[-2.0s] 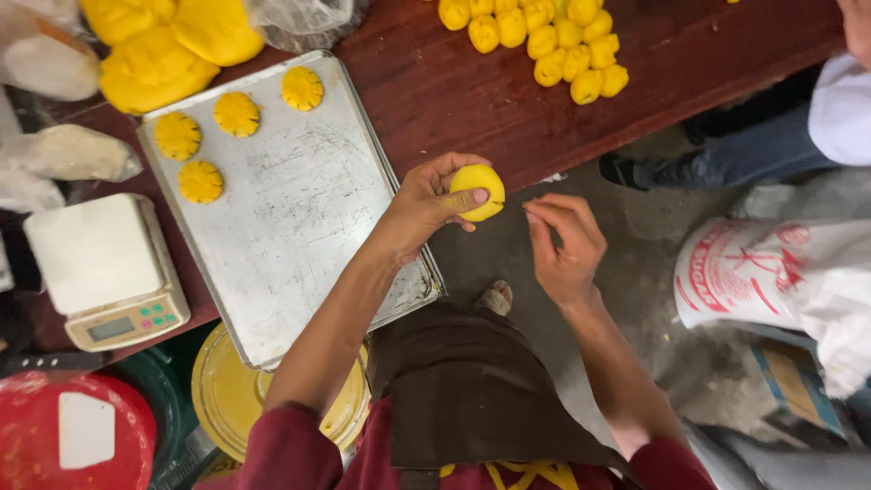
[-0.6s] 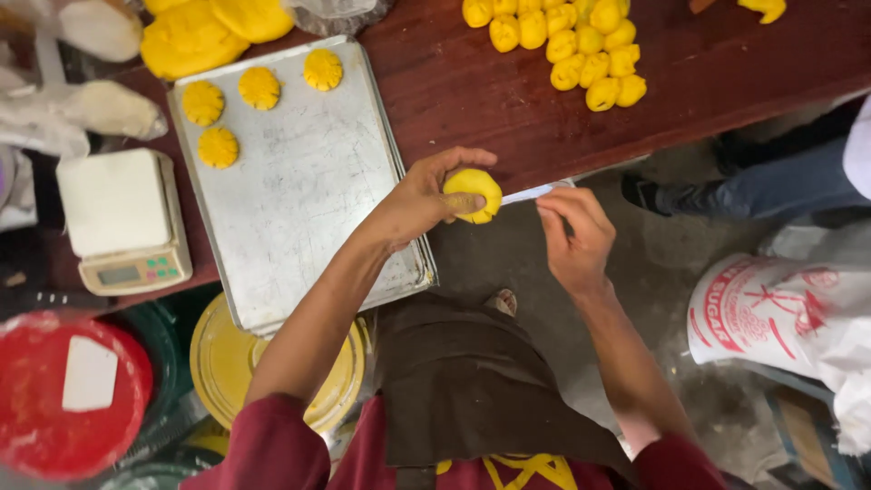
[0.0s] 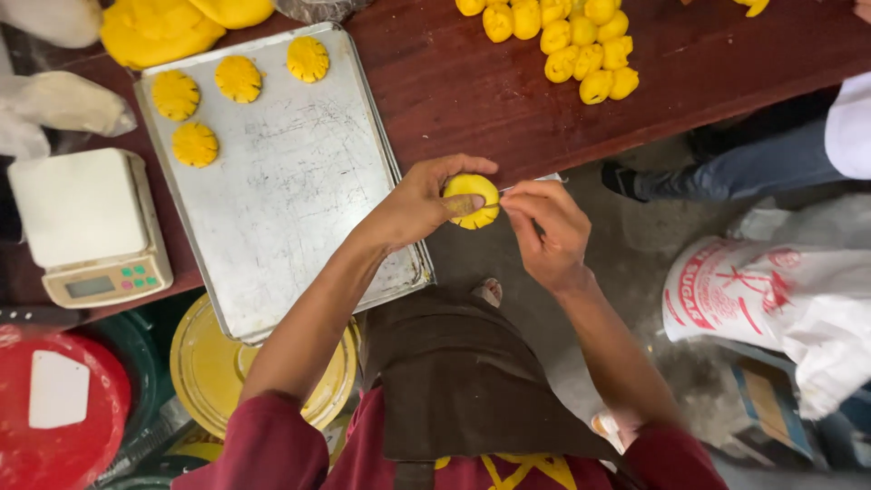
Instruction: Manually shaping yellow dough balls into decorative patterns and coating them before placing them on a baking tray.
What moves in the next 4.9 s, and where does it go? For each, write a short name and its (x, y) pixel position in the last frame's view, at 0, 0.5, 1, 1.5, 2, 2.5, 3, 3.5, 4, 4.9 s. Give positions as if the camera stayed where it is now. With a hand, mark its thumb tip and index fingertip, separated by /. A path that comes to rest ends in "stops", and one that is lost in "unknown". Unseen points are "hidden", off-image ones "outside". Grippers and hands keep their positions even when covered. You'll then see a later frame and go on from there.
scored yellow dough disc: (471, 201) (472, 200) (465, 207) (470, 207) (476, 225) (465, 205) (465, 207) (453, 199) (446, 193) (455, 237)
small thin metal blade: (495, 204) (527, 200) (516, 202) (505, 203) (498, 219) (501, 208) (490, 203) (480, 197) (519, 126) (497, 77)
left hand: (486, 201)/(495, 172) (484, 196)/(495, 171) (476, 210)/(477, 184) (477, 206)/(484, 176) (490, 227)/(495, 193) (471, 203)/(486, 175) (474, 209)/(483, 185) (455, 197)/(463, 152) (445, 194)/(449, 169) (457, 238)/(464, 223)
right hand: (515, 202)/(513, 198) (541, 206)/(543, 203) (542, 217)/(540, 213) (513, 207)/(512, 202) (520, 224)/(520, 221) (508, 205)/(506, 202) (540, 218)/(538, 216) (487, 190)/(481, 187) (524, 132)/(523, 125) (466, 251)/(473, 235)

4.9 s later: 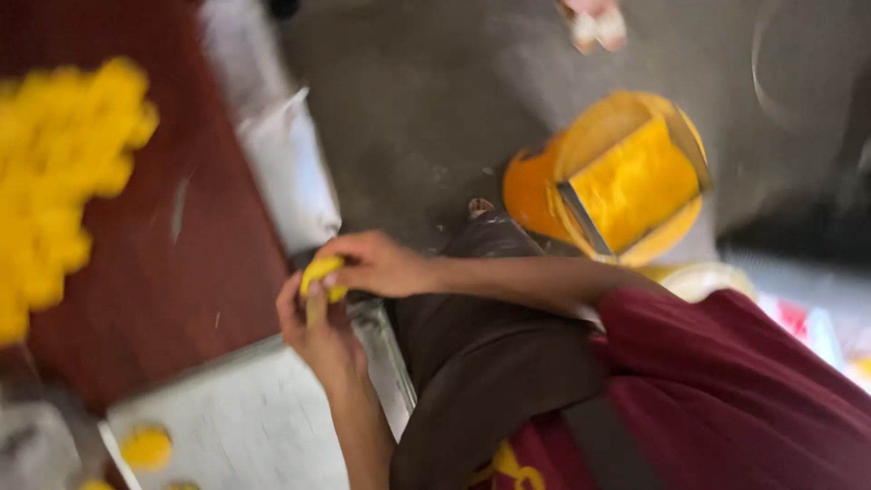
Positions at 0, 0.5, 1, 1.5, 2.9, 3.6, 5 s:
scored yellow dough disc: (323, 278) (570, 191) (667, 318) (665, 307) (696, 212) hidden (719, 237)
left hand: (314, 286)/(302, 274) (546, 205)/(532, 188) (680, 223)/(693, 178) (674, 221)/(673, 203) (659, 202)/(664, 195) (691, 230)/(692, 219) (731, 227)/(724, 228)
right hand: (325, 282)/(312, 268) (596, 192)/(595, 174) (681, 316)/(677, 313) (682, 306)/(678, 302) (669, 236)/(678, 227) (659, 223)/(690, 217) (778, 249)/(756, 232)

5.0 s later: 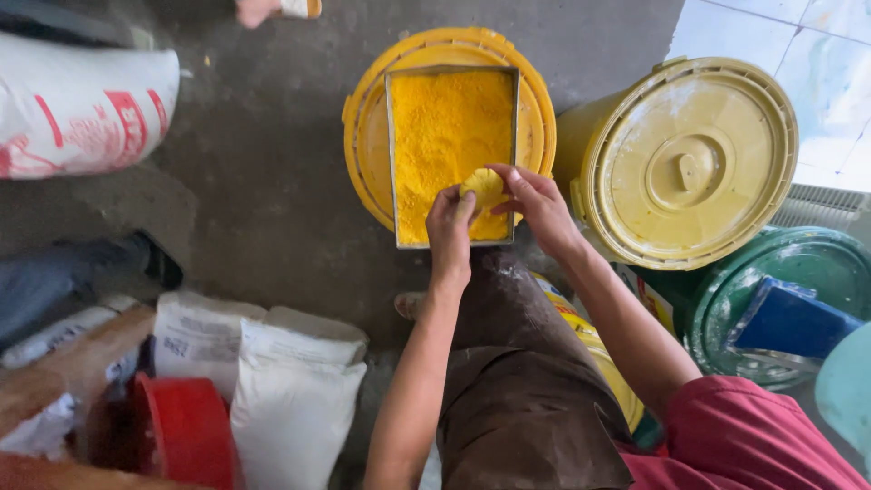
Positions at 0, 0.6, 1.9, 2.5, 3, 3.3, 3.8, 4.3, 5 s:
scored yellow dough disc: (482, 188) (428, 204) (464, 233) (455, 229) (457, 231) (455, 237) (460, 237) (473, 239) (469, 238)
left hand: (468, 194)/(470, 188) (404, 203)/(419, 192) (443, 218)/(455, 218) (431, 223)/(444, 217) (440, 227)/(449, 221) (431, 228)/(449, 226) (452, 244)/(452, 223) (451, 237)/(465, 223) (445, 238)/(454, 225)
right hand: (514, 173)/(487, 169) (472, 202)/(468, 194) (467, 243)/(475, 227) (461, 237)/(466, 231) (463, 241)/(463, 211) (457, 234)/(461, 226) (472, 228)/(464, 228) (483, 224)/(479, 221) (478, 228)/(464, 232)

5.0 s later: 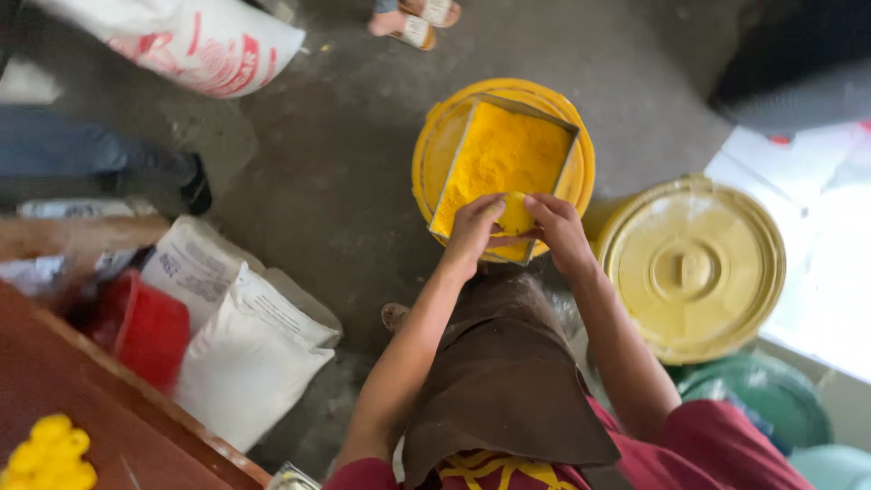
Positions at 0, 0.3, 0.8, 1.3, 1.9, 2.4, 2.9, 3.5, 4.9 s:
scored yellow dough disc: (514, 214) (508, 215) (451, 229) (319, 351) outside outside outside stops
left hand: (499, 202)/(507, 198) (500, 204)/(494, 196) (425, 221)/(438, 224) (301, 370)/(314, 353) outside outside outside outside outside
right hand: (531, 198)/(516, 202) (512, 204)/(506, 203) (453, 220)/(450, 218) (306, 350)/(306, 346) outside outside outside outside (120, 471)/(87, 476)

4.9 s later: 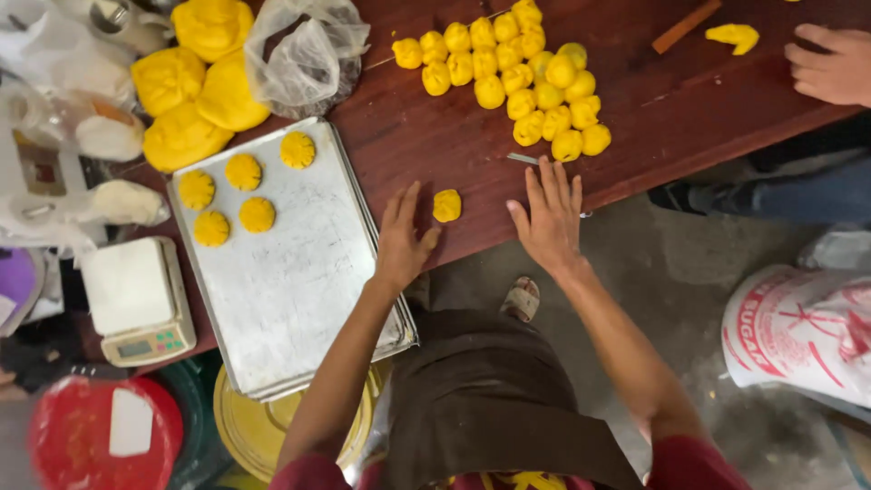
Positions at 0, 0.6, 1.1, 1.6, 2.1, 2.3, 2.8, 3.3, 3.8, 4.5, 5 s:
left hand: (435, 230)/(415, 182) (440, 203)/(440, 196) (440, 201)/(447, 186) (435, 206)/(434, 182) (444, 199)/(447, 193) (430, 209)/(424, 176) (443, 200)/(448, 181) (440, 200)/(442, 187) (439, 199)/(443, 189) (444, 203)/(450, 187) (436, 198)/(440, 191)
right hand: (511, 206)/(528, 171) (448, 202)/(447, 195) (457, 205)/(454, 186) (452, 203)/(451, 181) (455, 201)/(453, 186) (457, 198)/(458, 180) (458, 201)/(453, 180) (455, 203)/(460, 192) (449, 203)/(447, 190) (457, 205)/(457, 189) (460, 207)/(461, 202)

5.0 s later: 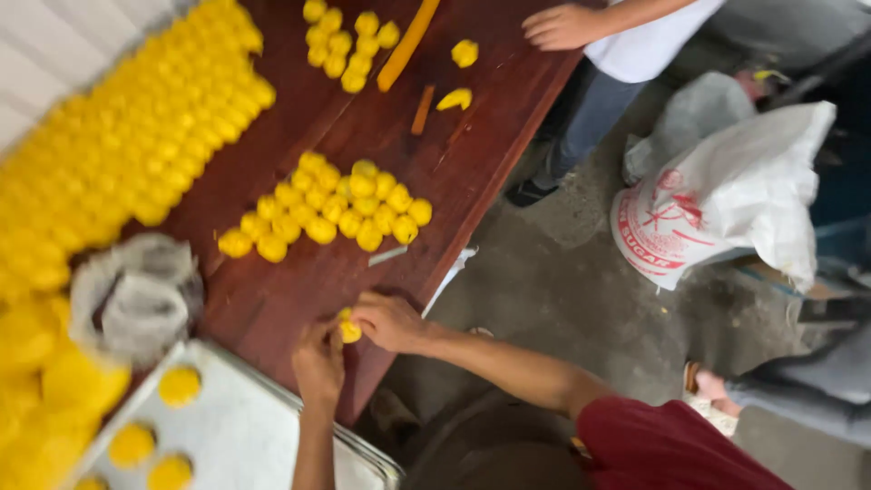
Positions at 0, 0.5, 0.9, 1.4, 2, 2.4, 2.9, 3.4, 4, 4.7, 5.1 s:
small thin metal blade: (386, 255) (386, 255) (386, 255) (386, 255) (386, 255) (386, 255) (386, 255) (386, 255) (386, 255) (390, 285) (393, 293)
yellow dough ball: (348, 325) (325, 330) (338, 339) (352, 322) (324, 328) (337, 317) (334, 328) (339, 338) (313, 371) (332, 379) (336, 373)
left hand: (337, 328)/(336, 321) (303, 352)/(290, 331) (309, 373)/(304, 355) (352, 327)/(345, 311) (311, 356)/(297, 337) (321, 326)/(310, 309) (309, 336)/(295, 322) (333, 348)/(312, 335) (306, 369)/(307, 356) (324, 378)/(324, 367) (326, 373)/(327, 360)
right hand: (360, 322)/(358, 319) (311, 301)/(310, 282) (285, 334)/(278, 290) (391, 295)/(383, 262) (368, 324)/(364, 307) (363, 306)/(357, 296) (359, 318)/(355, 304) (344, 331)/(344, 318) (338, 348)/(332, 336) (400, 309)/(394, 282) (418, 309)/(422, 288)

